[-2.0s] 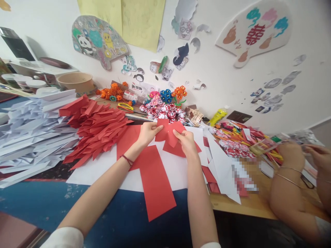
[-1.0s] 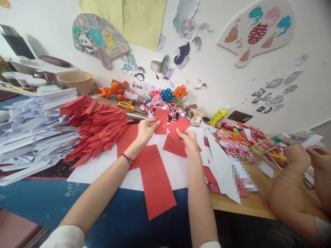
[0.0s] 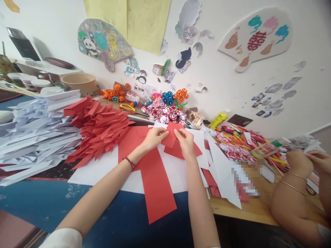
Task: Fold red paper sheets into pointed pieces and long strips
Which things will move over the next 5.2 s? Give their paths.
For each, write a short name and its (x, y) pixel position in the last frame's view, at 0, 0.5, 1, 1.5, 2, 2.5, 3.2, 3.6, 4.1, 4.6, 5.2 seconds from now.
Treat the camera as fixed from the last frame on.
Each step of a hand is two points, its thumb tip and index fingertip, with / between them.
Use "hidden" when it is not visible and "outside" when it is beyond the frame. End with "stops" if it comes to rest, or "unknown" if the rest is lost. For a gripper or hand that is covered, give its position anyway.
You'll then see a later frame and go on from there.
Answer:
small red paper piece: (171, 135) (172, 132) (174, 131) (175, 132) (175, 132) (174, 132) (173, 134) (176, 133) (170, 138) (169, 138) (166, 141)
left hand: (169, 132)/(166, 138) (165, 132)/(167, 131) (170, 133)/(172, 131) (172, 136)/(169, 139) (173, 138)/(170, 140) (174, 138)/(170, 142) (176, 138)/(168, 143) (177, 141)/(170, 145) (172, 134)/(167, 136) (171, 133)/(167, 136) (167, 130)/(166, 133)
right hand: (176, 130)/(175, 135) (173, 131)/(171, 136) (177, 130)/(173, 133) (177, 130)/(175, 137) (177, 130)/(175, 138) (176, 131)/(176, 139) (178, 130)/(179, 139) (183, 128)/(182, 136) (174, 131)/(173, 139) (172, 132)/(172, 135) (169, 134)/(169, 139)

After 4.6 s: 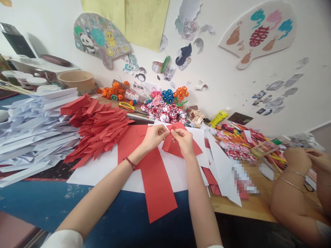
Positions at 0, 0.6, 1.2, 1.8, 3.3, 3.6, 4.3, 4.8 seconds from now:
left hand: (171, 132)/(167, 135) (168, 128)/(166, 131) (167, 129)/(165, 129) (172, 136)/(172, 127) (166, 125)/(165, 128) (168, 127)/(165, 129) (169, 128)/(166, 130) (166, 128)/(165, 130)

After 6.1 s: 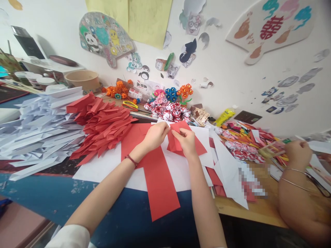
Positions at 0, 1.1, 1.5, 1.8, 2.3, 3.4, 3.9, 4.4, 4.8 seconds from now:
small red paper piece: (174, 136) (177, 121) (179, 125) (178, 125) (178, 122) stops
left hand: (169, 128)/(167, 133) (170, 128)/(166, 130) (174, 134)/(167, 136) (176, 135)/(167, 137) (167, 131)/(172, 123) (172, 128)/(170, 126) (172, 127)/(170, 130) stops
right hand: (174, 131)/(185, 138) (178, 127)/(178, 126) (174, 129)/(174, 134) (176, 129)/(175, 136) (181, 127)/(178, 132) (175, 130)/(173, 132) (174, 131)/(172, 131) (175, 130)/(174, 132) (174, 130)/(174, 134)

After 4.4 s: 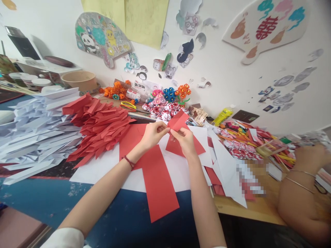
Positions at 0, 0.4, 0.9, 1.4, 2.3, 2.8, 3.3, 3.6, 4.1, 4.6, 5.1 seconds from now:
small red paper piece: (178, 122) (178, 122) (179, 122) (179, 122) (177, 123) (179, 122) (178, 123) (176, 126) (173, 135) stops
right hand: (173, 130)/(172, 133) (173, 131)/(173, 134) (174, 130)/(177, 136) (175, 129)/(179, 136) (173, 131)/(174, 134) (174, 130)/(174, 132) (173, 131)/(174, 134) (172, 131)/(171, 133) (170, 134)/(172, 137) (167, 134)/(175, 141) (168, 133)/(179, 140)

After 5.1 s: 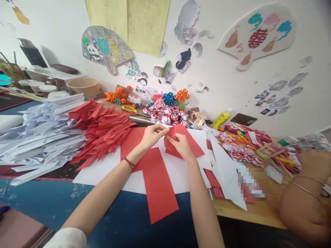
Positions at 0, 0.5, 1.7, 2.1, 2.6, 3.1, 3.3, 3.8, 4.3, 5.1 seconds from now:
right hand: (167, 136)/(178, 143) (167, 137)/(174, 143) (169, 134)/(179, 140) (170, 134)/(181, 141) (169, 135)/(180, 141) (168, 136)/(175, 142) (168, 137)/(170, 141) (169, 135)/(177, 142) (169, 137)/(177, 143) (171, 135)/(181, 141)

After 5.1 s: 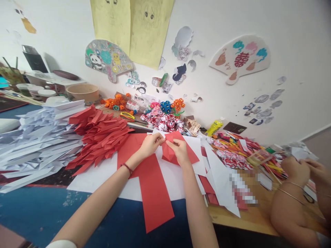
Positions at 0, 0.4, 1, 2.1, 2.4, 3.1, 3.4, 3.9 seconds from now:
small red paper piece: (169, 147) (169, 147) (168, 134) (168, 134) (168, 136) (168, 132) (171, 134) (170, 131)
left hand: (165, 139)/(162, 143) (164, 139)/(162, 142) (162, 134)/(159, 135) (166, 143)/(160, 146) (166, 144)/(158, 146) (168, 142)/(163, 145) (162, 142)/(167, 139) (165, 137)/(166, 138)
right hand: (168, 141)/(177, 147) (168, 141)/(175, 148) (167, 141)/(165, 140) (168, 142)/(168, 145) (170, 142)/(170, 144) stops

